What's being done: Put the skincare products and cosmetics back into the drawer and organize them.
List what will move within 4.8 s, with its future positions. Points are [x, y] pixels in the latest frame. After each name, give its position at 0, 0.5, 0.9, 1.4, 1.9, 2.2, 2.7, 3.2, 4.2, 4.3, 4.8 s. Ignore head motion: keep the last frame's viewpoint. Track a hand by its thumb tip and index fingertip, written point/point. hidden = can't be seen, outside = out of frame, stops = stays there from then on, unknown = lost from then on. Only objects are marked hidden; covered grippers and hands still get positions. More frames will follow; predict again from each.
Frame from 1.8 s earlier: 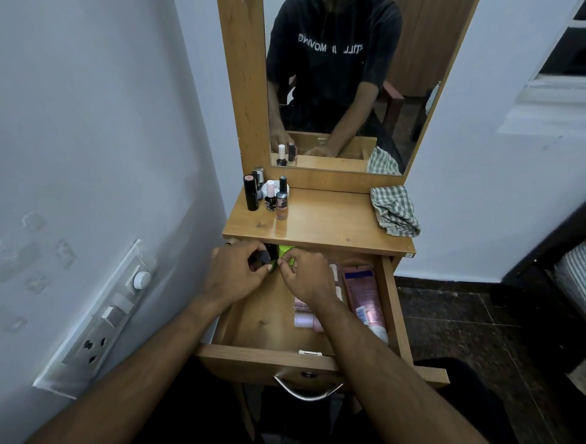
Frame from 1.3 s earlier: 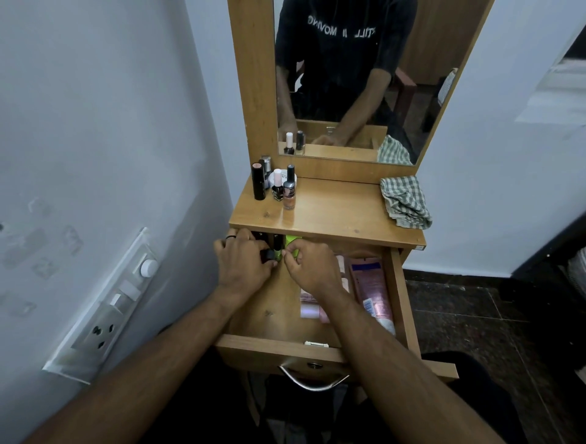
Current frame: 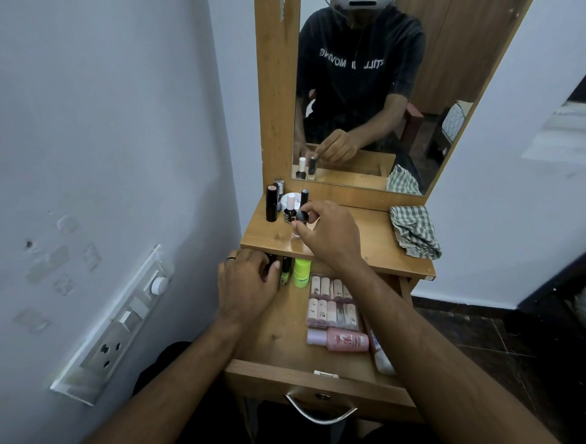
rose-brown nail polish bottle with dark cap: [299, 223] [289, 280] [287, 287] stops
black lipstick tube with pink top: [271, 203] [271, 203] [271, 203] [272, 203] [274, 203] [273, 206] [276, 277] [274, 286] stops
clear nail polish bottle with slim black cap: [304, 199] [304, 199] [304, 199] [304, 199] [304, 199] [304, 199] [304, 199] [304, 199] [304, 199] [305, 209] [306, 212]
left hand: [275, 263]/[266, 268] [259, 224]/[247, 216] [276, 210]/[248, 192] [278, 209]/[265, 191] [279, 207]/[269, 189] [278, 212]/[269, 195] [279, 283]/[273, 265] [276, 294]/[273, 275] [258, 279]/[267, 257] [255, 264]/[265, 242] [260, 230]/[263, 216]
right hand: [294, 222]/[300, 213] [288, 283]/[290, 267] [287, 292]/[284, 274] [302, 301]/[281, 264] [308, 300]/[284, 262] [302, 301]/[285, 260] [320, 277]/[314, 252] [320, 277]/[314, 254] [305, 196]/[314, 178] [304, 198]/[310, 179] [305, 202]/[308, 192]

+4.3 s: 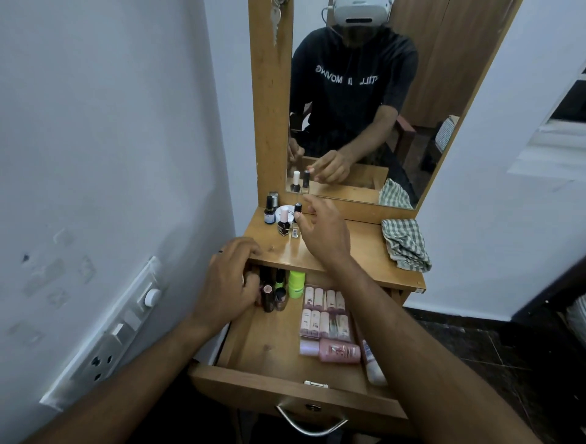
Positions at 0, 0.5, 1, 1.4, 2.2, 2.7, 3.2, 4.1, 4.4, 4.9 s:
clear nail polish bottle with slim black cap: [297, 222] [298, 225] [299, 285] [297, 298] [291, 299] stops
dark nail polish bottle with pale pink cap: [284, 223] [284, 223] [284, 223] [284, 223] [282, 221] [280, 239] [283, 303] [279, 304] stops
small bottle with blue-white label and black cap: [269, 211] [269, 211] [269, 211] [269, 211] [269, 211] [269, 211] [269, 211] [268, 213] [270, 217] [292, 256]
left hand: [248, 276]/[258, 255] [253, 243]/[256, 229] [270, 227]/[267, 212] [283, 214]/[273, 204] [292, 222]/[281, 213] [287, 241]/[280, 236] [289, 308]/[286, 302] [279, 302]/[281, 293] [288, 298]/[282, 285] [265, 284]/[262, 276]
right hand: [297, 212]/[303, 193] [298, 215]/[301, 205] [302, 279]/[303, 265] [298, 291]/[297, 278] [291, 287]/[299, 292] [305, 276]/[308, 285] [317, 264]/[317, 272] [270, 208]/[263, 200] [274, 210]/[266, 210] [300, 245]/[295, 241]

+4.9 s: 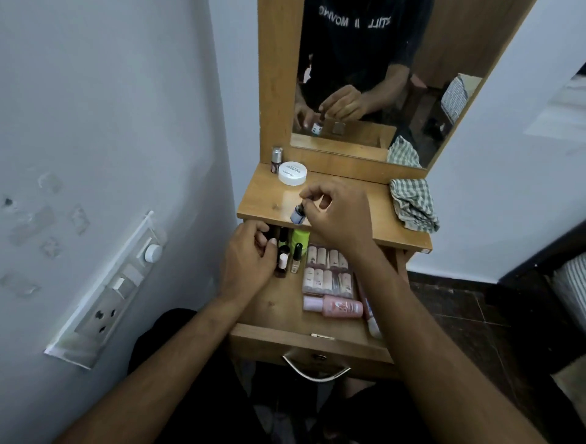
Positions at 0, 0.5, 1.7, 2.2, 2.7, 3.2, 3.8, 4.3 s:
small bottle with blue-white label and black cap: [299, 213] [295, 263] [295, 271] stops
cosmetic bottle with silver cap: [277, 159] [277, 159] [276, 156] [267, 174] [269, 263] [267, 270] [266, 267] hidden
left hand: [270, 241]/[267, 233] [262, 195]/[259, 185] [279, 157]/[277, 145] [268, 175]/[259, 165] [274, 269]/[268, 258] [268, 269]/[268, 260] [280, 266]/[264, 248] [258, 247]/[258, 254]
right hand: [308, 202]/[303, 197] [300, 259]/[295, 254] [290, 258]/[295, 251] [301, 243]/[303, 241] [322, 232]/[321, 231] [315, 234]/[315, 231] [286, 181]/[304, 162] [284, 179]/[299, 159]

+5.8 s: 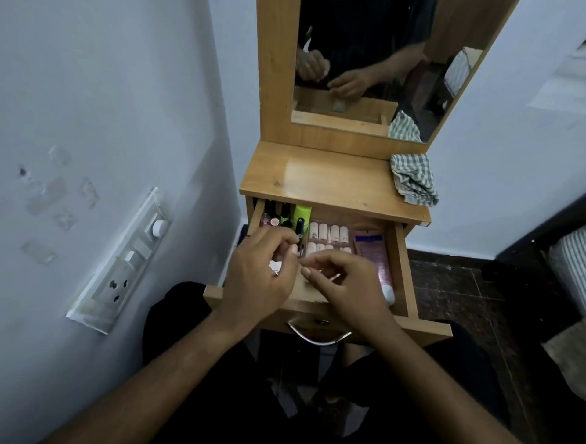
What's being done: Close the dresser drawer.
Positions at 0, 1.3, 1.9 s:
wooden dresser drawer with metal handle: [321, 320] [324, 255] [327, 223]
left hand: [290, 247]/[294, 243] [307, 265]/[310, 265] [310, 232]/[308, 232]
right hand: [305, 272]/[303, 263] [336, 269]/[345, 272] [337, 237]/[343, 240]

